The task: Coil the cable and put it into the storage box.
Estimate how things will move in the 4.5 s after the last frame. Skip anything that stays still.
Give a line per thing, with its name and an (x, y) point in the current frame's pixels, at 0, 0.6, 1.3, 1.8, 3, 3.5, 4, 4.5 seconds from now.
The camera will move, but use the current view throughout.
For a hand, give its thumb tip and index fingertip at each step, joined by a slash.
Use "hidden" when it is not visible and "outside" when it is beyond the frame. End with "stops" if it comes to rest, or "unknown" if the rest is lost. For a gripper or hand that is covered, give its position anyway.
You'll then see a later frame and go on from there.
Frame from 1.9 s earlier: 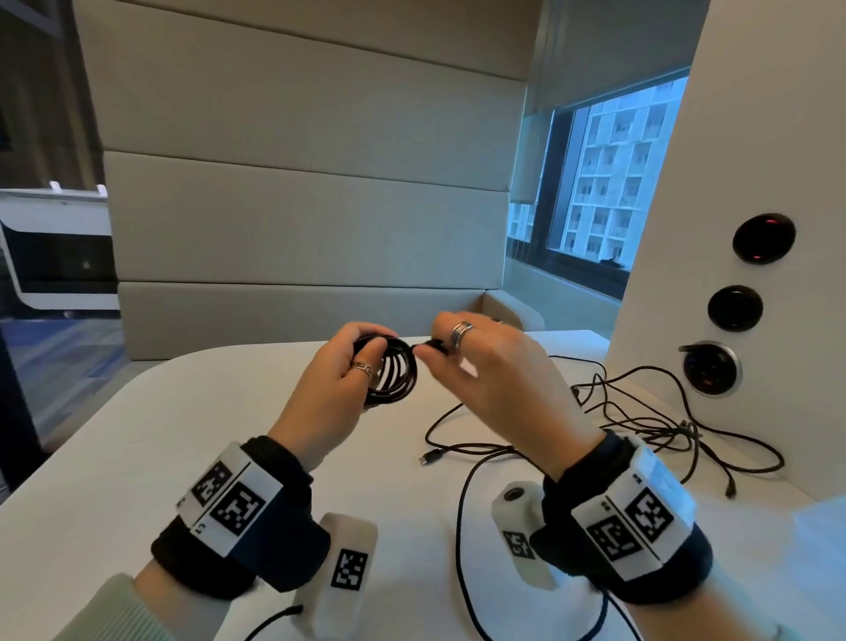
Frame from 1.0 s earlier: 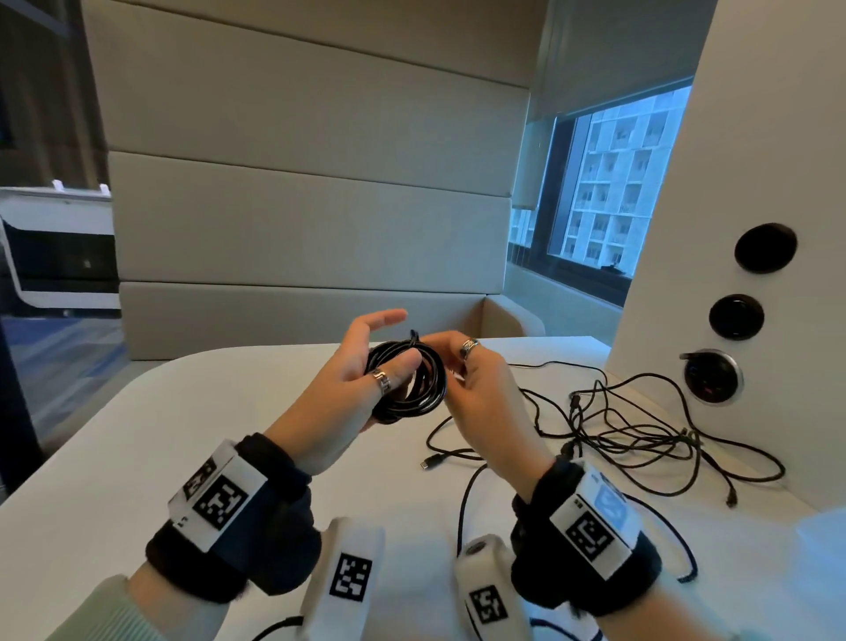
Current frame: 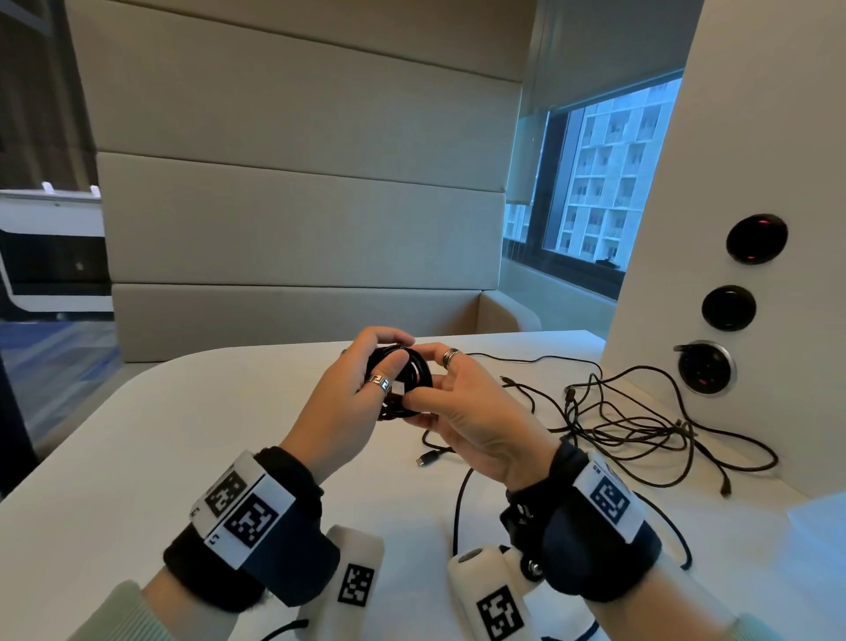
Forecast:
black cable, small coil: (399, 381) (441, 391) (593, 447) (564, 434) (272, 354) (292, 376) (300, 359) (257, 361)
clear plastic storage box: (820, 539) (820, 539) (820, 539) outside (449, 424) (333, 433) stops
left hand: (398, 347)/(413, 341) (436, 353)/(451, 360) (586, 400)/(579, 413) (555, 386)/(551, 394) (266, 324)/(279, 324) (281, 355)/(302, 350) (311, 335)/(329, 342) (272, 334)/(285, 336)
right hand: (396, 401)/(391, 355) (425, 389)/(439, 363) unknown

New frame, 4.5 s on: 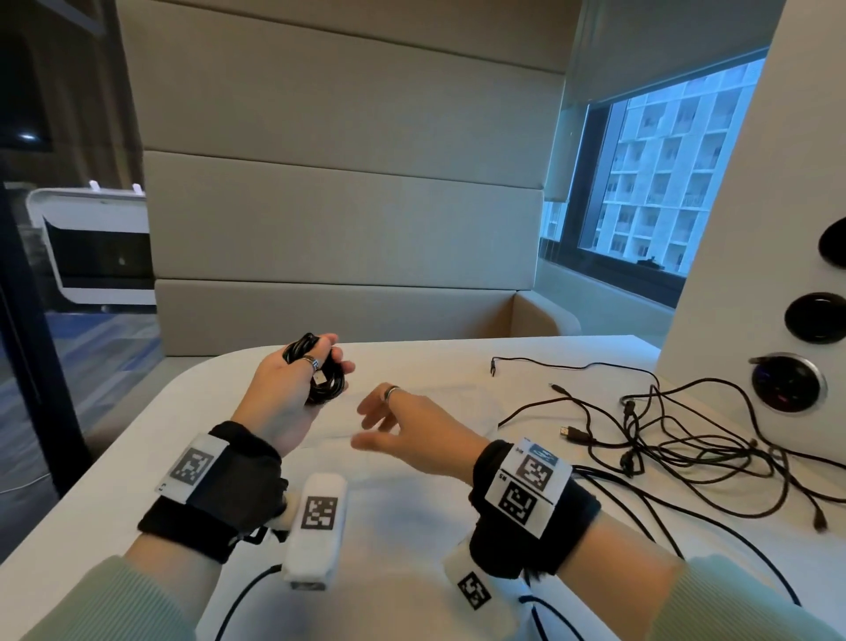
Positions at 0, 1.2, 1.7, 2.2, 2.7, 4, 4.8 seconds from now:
black cable, small coil: (319, 369) (319, 386) (333, 398) (333, 479) (337, 488) (326, 466) (326, 466)
clear plastic storage box: (410, 443) (410, 443) (410, 443) (407, 461) (411, 464) (421, 446) (421, 446)
left hand: (327, 338)/(340, 340) (332, 327)/(333, 365) (336, 328)/(371, 384) (301, 428)/(310, 429) (314, 422)/(315, 427) (402, 384)/(393, 379) (501, 421)/(514, 424)
right hand: (349, 435)/(357, 415) (388, 435)/(404, 430) (336, 367)/(326, 368) (321, 459)/(317, 456) (349, 444)/(341, 445) (574, 476)/(569, 472) (609, 409)/(587, 387)

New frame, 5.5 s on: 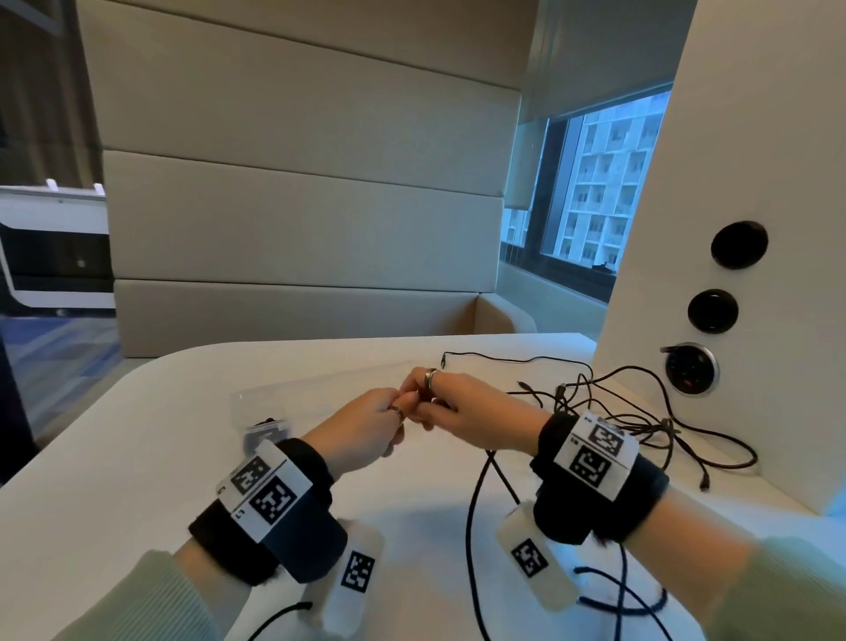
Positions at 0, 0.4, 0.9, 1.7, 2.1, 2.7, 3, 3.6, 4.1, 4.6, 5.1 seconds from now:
long black cable: (482, 469) (406, 360) (422, 357) (414, 368) (404, 324) (377, 361) (360, 339) (380, 339) (353, 351) (371, 304) (354, 342)
left hand: (414, 388)/(422, 422) (336, 292)/(364, 301) (396, 359)/(407, 410) (390, 368)/(364, 391) (285, 311)/(257, 351) (370, 327)/(392, 361) (359, 310)/(385, 300) (385, 314)/(411, 332) (367, 367)/(339, 365) (260, 306)/(239, 345) (365, 325)/(365, 363)
right hand: (406, 405)/(402, 410) (415, 388)/(408, 410) (457, 322)/(461, 336) (457, 348)/(454, 363) (586, 337)/(586, 340) (421, 339)/(401, 342) (345, 421)/(332, 428) (394, 366)/(389, 371) (444, 339)/(440, 356) (605, 342)/(596, 329) (395, 377)/(407, 303)

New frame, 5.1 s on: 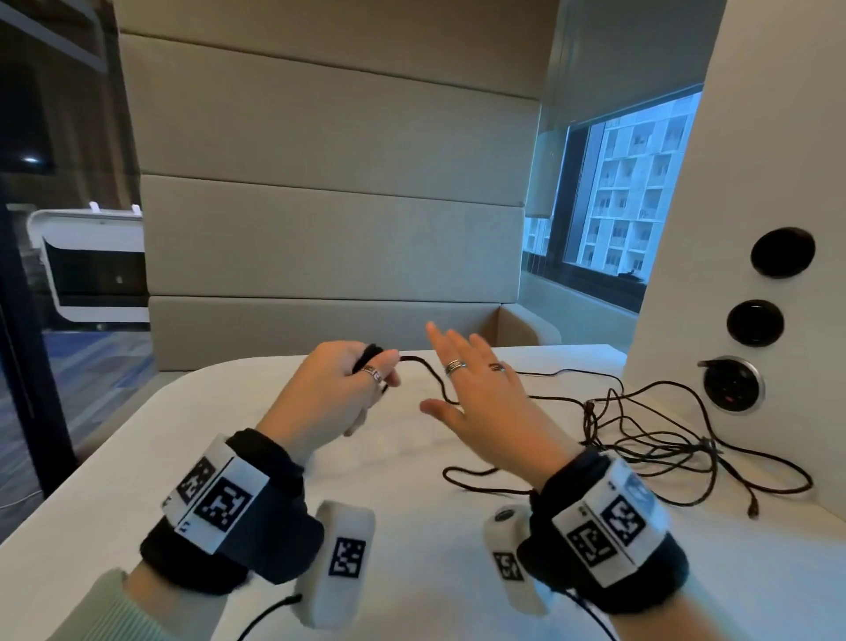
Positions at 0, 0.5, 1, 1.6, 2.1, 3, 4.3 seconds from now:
long black cable: (378, 362) (426, 371) (424, 379) (358, 333) (397, 387) (300, 327) (367, 342)
left hand: (390, 345)/(390, 384) (444, 353)/(467, 362) (431, 381)/(418, 418) (385, 342)/(391, 316) (423, 388)/(406, 418) (300, 321)/(308, 350) (393, 344)/(401, 346)
right hand: (420, 397)/(431, 321) (431, 382)/(419, 378) (440, 355)/(442, 365) (410, 424)/(407, 438) (472, 358)/(472, 357) (638, 355)/(638, 330) (409, 387)/(416, 409)

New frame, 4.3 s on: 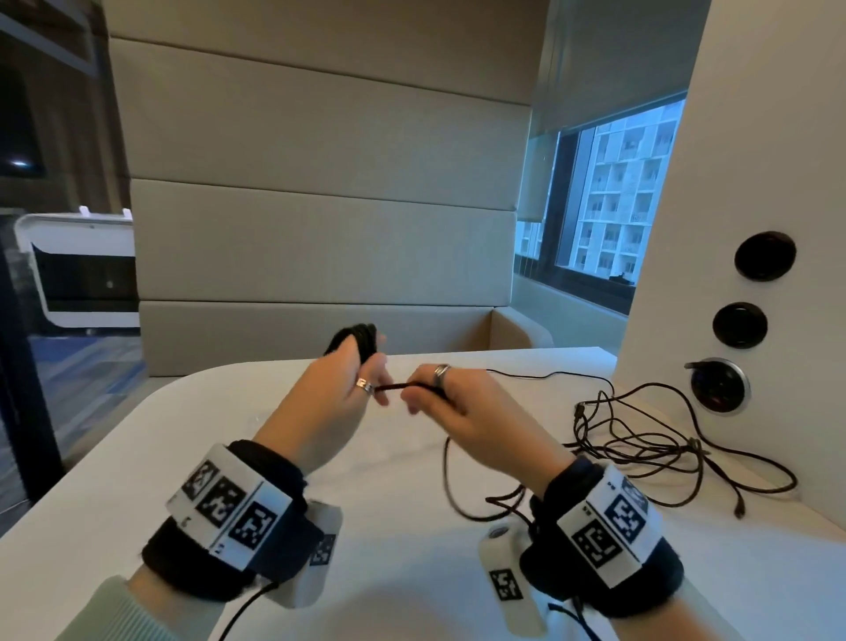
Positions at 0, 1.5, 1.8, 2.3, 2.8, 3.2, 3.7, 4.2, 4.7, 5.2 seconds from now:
long black cable: (356, 346) (250, 314) (291, 336) (383, 367) (363, 331) (427, 417) (356, 349) (409, 370) (397, 407) (410, 425)
left hand: (382, 348)/(390, 350) (285, 322)/(272, 317) (305, 336)/(294, 357) (422, 377)/(411, 371) (387, 334)/(400, 316) (458, 399)/(444, 448) (387, 360)/(383, 372) (438, 368)/(446, 378) (412, 356)/(419, 415) (439, 418)/(428, 433)
right hand: (397, 391)/(404, 413) (511, 371)/(497, 386) (545, 369)/(566, 313) (458, 334)/(444, 333) (400, 431)/(390, 454) (479, 324)/(468, 322) (401, 403)/(408, 421) (431, 401)/(427, 417) (425, 369)/(430, 372) (416, 364)/(418, 406)

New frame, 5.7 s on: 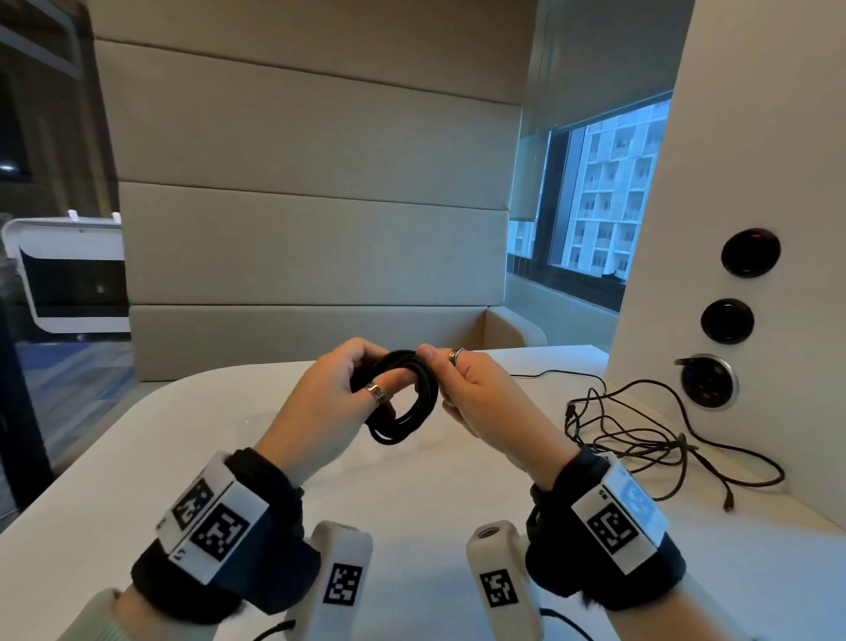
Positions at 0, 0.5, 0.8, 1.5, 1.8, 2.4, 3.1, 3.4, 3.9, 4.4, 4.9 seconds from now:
long black cable: (399, 394) (405, 391) (412, 391) (399, 388) (400, 390) (410, 394) (385, 384) (387, 387) (387, 382) (382, 372) (375, 380)
left hand: (411, 367)/(400, 371) (401, 359)/(427, 346) (399, 363)/(430, 336) (379, 377)/(400, 340) (383, 370)/(408, 355) (390, 370)/(418, 359) (381, 377)/(404, 359) (378, 385)/(410, 361) (378, 352)/(379, 372) (374, 333)/(379, 365) (371, 348)/(381, 337)
right hand: (421, 343)/(443, 390) (461, 326)/(450, 336) (441, 348)/(430, 349) (384, 383)/(396, 334) (385, 418)/(391, 361) (410, 389)/(390, 365) (366, 423)/(369, 398) (378, 374)/(377, 370) (435, 339)/(426, 354) (417, 340)/(436, 359) (418, 379)/(425, 395)

